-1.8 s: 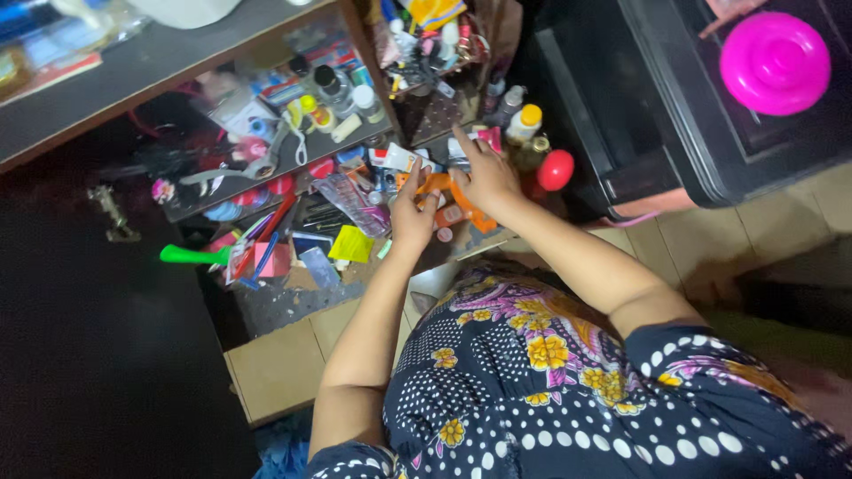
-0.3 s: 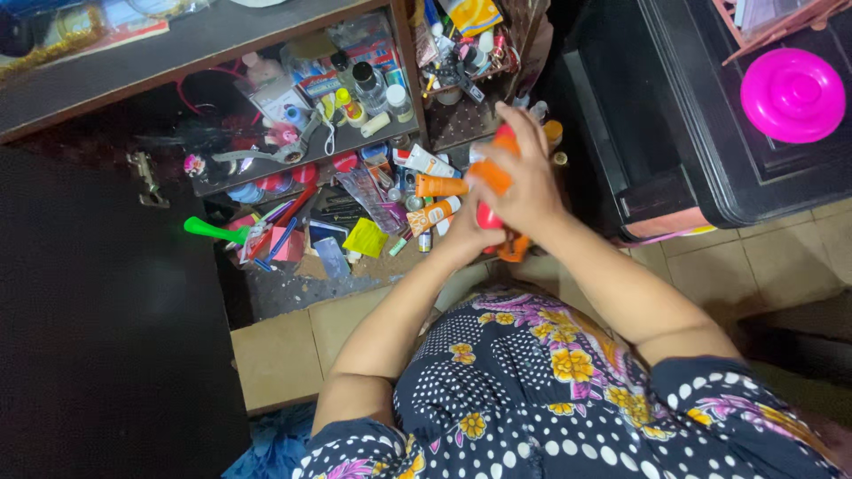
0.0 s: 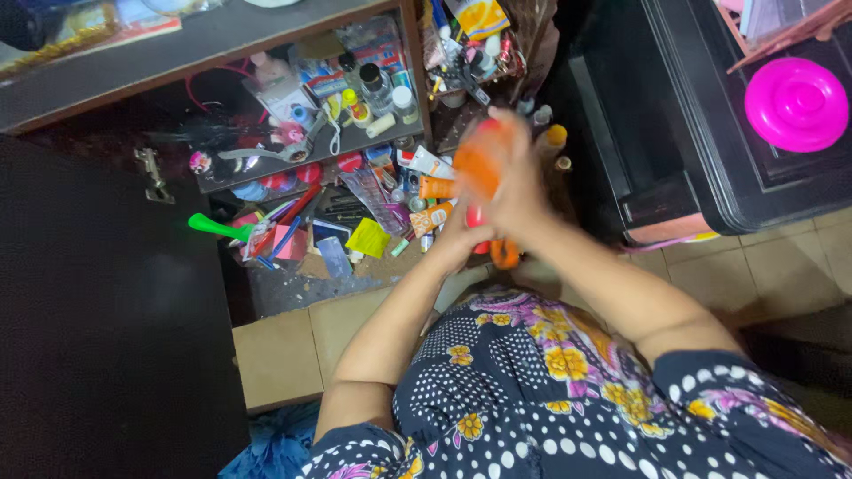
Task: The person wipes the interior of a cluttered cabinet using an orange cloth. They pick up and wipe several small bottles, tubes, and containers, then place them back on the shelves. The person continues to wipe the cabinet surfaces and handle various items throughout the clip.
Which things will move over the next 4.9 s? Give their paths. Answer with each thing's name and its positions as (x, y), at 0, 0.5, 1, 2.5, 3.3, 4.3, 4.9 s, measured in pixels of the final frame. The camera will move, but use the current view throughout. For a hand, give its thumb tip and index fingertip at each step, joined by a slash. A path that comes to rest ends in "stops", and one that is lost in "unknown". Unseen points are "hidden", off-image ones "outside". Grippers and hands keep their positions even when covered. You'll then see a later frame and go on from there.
orange cloth: (479, 170) (534, 177) (491, 160) (491, 220) (497, 186) (478, 189) (473, 115)
red plastic bottle: (482, 197) (488, 195) (473, 208) (481, 176) (480, 206) (484, 150) hidden
left hand: (495, 233)/(488, 182) (460, 217)/(490, 196) (456, 185)/(475, 166) (448, 173)/(486, 174) (470, 209)/(485, 207) (458, 203)/(444, 172) (435, 197)/(421, 166)
right hand: (471, 166)/(481, 129) (521, 128)/(498, 127) (466, 139)/(483, 104) (498, 168)/(483, 140) (498, 146)/(484, 148) (482, 156)/(501, 133) (495, 94)/(501, 98)

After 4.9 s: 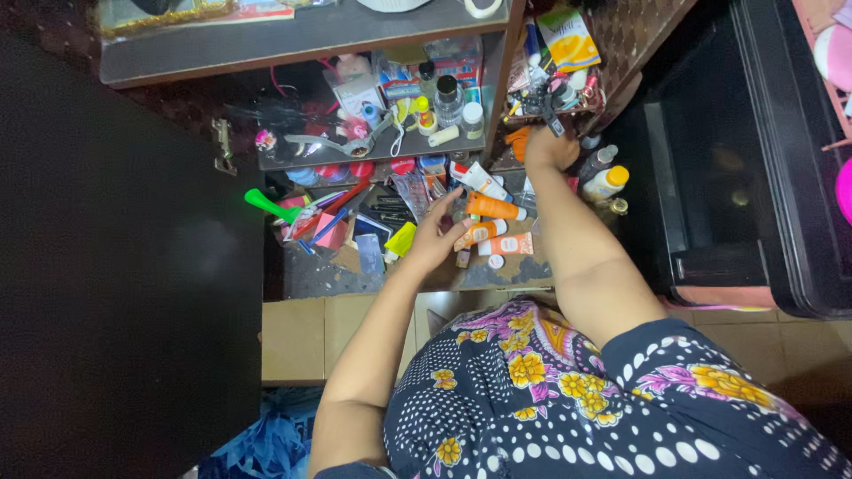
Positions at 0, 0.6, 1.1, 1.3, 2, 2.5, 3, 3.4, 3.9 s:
orange cloth: (518, 142) (512, 150) (548, 239) (600, 245) (575, 279) (505, 214) (499, 229) (532, 211) (542, 218)
small glass bottle with gold cap: (608, 210) (608, 210) (608, 210) (608, 217) (552, 246) (521, 254) (496, 255) (512, 263) (512, 256)
left hand: (469, 225)/(460, 190) (476, 228)/(469, 194) (504, 233)/(502, 202) (511, 238)/(511, 208) (535, 267)/(536, 221) (535, 266)/(524, 232) (515, 267)/(513, 239) (513, 251)/(514, 226) (511, 231)/(525, 220)
right hand: (545, 126)/(550, 131) (530, 132)/(537, 139) (563, 207)/(567, 203) (618, 213)/(628, 204) (568, 243)/(570, 225) (507, 226)/(518, 216) (504, 222)/(504, 207) (546, 203)/(545, 172) (548, 225)/(550, 197)

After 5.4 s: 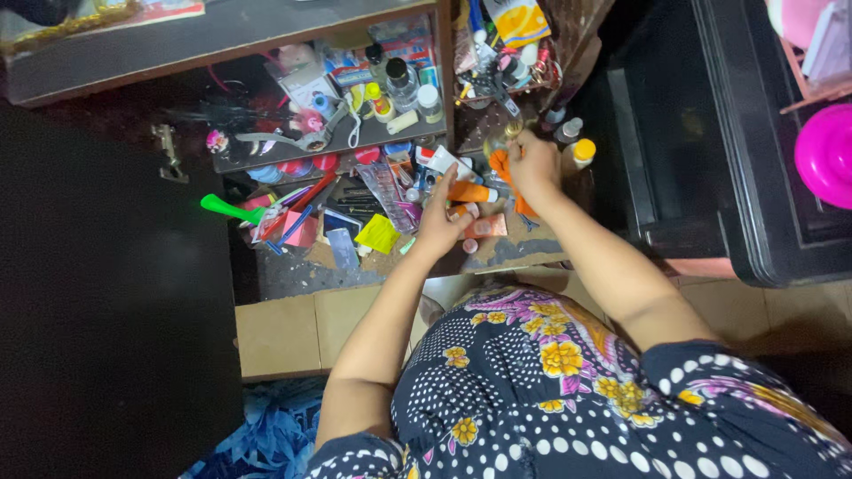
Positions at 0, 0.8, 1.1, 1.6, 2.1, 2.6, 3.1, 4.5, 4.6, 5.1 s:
orange cloth: (509, 177) (498, 141) (517, 176) (569, 188) (573, 230) (513, 207) (526, 196) (493, 161) (481, 149) (469, 142)
small glass bottle with gold cap: (502, 138) (509, 121) stops
white bottle with yellow cap: (578, 156) (578, 156) (578, 156) (577, 156) (520, 205) (506, 224) (505, 218) (487, 121) (481, 111) (475, 111)
left hand: (472, 215)/(453, 163) (451, 223)/(428, 181) (467, 219)/(454, 173) (496, 228)/(495, 182) (528, 231)/(523, 192) (516, 241)/(508, 204) (519, 239)/(504, 204) (463, 197)/(450, 161) (457, 195)/(446, 165) (445, 198)/(437, 174)
right hand: (512, 144)/(513, 141) (509, 116)/(513, 129) (523, 158)/(536, 158) (572, 159)/(593, 144) (554, 192)/(554, 176) (503, 169)/(504, 184) (520, 170)/(520, 164) (492, 131)/(500, 108) (485, 122)/(495, 111) (472, 117)/(477, 116)

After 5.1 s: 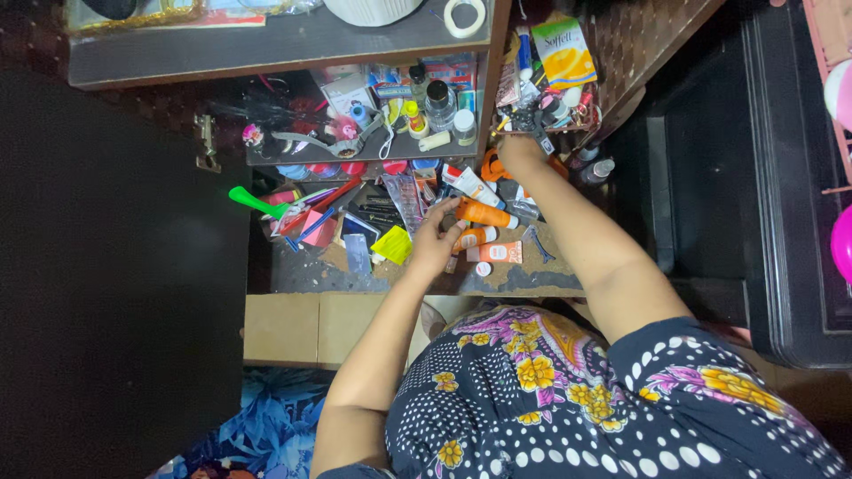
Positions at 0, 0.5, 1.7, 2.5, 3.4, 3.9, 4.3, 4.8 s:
orange cloth: (494, 165) (503, 209) (581, 278) (536, 248) (475, 237) (488, 250) (518, 259) (559, 286)
dark spray bottle with clear cap: (594, 173) (594, 173) (547, 233) (501, 258) (476, 230) (480, 190) (482, 193) (505, 205)
left hand: (463, 225)/(458, 199) (487, 230)/(486, 204) (549, 265)/(554, 223) (525, 274)/(525, 237) (463, 214)/(482, 201) (476, 192)/(487, 185) (465, 182)/(482, 177) (517, 226)/(514, 193)
right hand: (501, 140)/(506, 140) (517, 174)/(524, 145) (576, 229)/(581, 207) (545, 222)/(540, 197) (500, 260)/(484, 240) (496, 273)/(492, 273) (540, 274)/(530, 276) (563, 260)/(549, 227)

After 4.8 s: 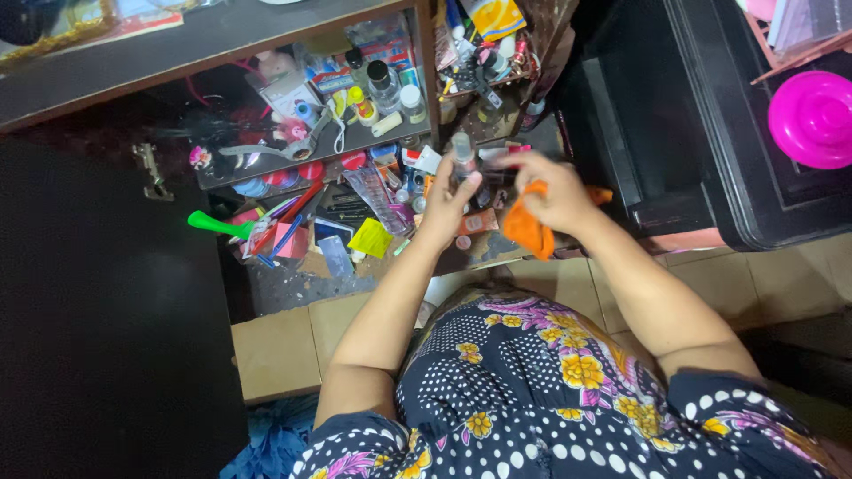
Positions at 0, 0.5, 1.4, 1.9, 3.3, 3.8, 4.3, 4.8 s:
orange cloth: (530, 224) (510, 218) (472, 155) (548, 162) (485, 176) (506, 182) (549, 195) (465, 190)
dark spray bottle with clear cap: (465, 165) (484, 163) hidden hidden (469, 107) stops
dark bottle with black nozzle: (532, 112) (532, 112) (532, 112) (558, 109) (493, 242) (494, 222) (505, 208) (461, 154)
left hand: (478, 176)/(469, 149) (485, 189)/(461, 149) (440, 197)/(428, 170) (473, 191)/(466, 163) (486, 189)/(497, 182) (491, 192)/(497, 186) (506, 189)/(517, 183) (439, 166)/(474, 162)
right hand: (528, 198)/(508, 170) (477, 182)/(493, 163) (466, 116)/(484, 111) (555, 119)/(566, 97) (474, 192)/(480, 173) (503, 187)/(504, 163) (553, 163)/(562, 166) (476, 206)/(470, 177)

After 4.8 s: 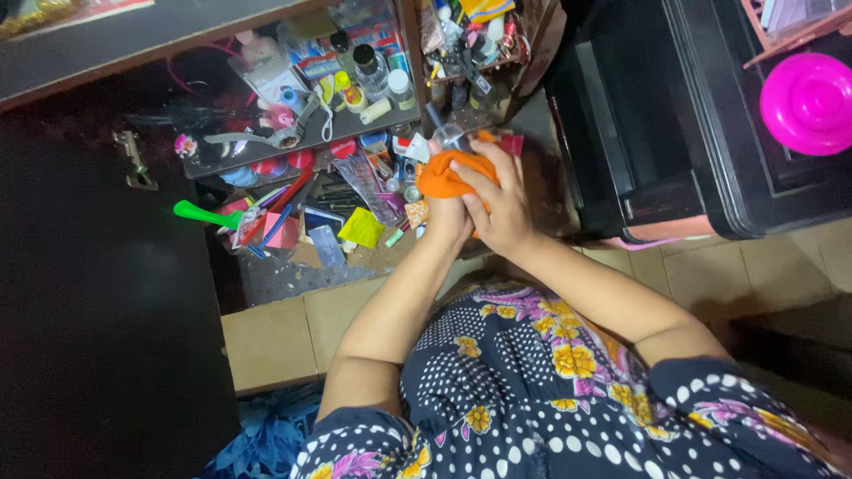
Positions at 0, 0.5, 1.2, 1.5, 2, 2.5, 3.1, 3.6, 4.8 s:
orange cloth: (454, 176) (457, 174) (465, 199) (539, 210) (492, 168) (478, 152) (516, 165) (519, 169) (453, 185)
dark bottle with black nozzle: (450, 140) (431, 165) (409, 149) (463, 167) (476, 119) (447, 97) (435, 101) stops
orange tube with white cap: (448, 172) (448, 172) (448, 172) (448, 172) (448, 172) (448, 172) (436, 168) (437, 160) (457, 221)
left hand: (428, 152)/(464, 148) (395, 155)/(437, 147) (420, 155)/(406, 139) (473, 182)/(456, 155) (433, 174)/(412, 146) (390, 205)/(368, 186) (406, 211)/(394, 191) (420, 207)/(406, 186) (451, 182)/(477, 181)
right hand: (465, 193)/(459, 163) (457, 210)/(465, 169) (483, 205)/(466, 193) (484, 210)/(498, 167) (466, 142)/(482, 125) (444, 120)/(456, 102) (458, 180)/(459, 163) (451, 179)/(458, 156) (459, 189)/(453, 171)

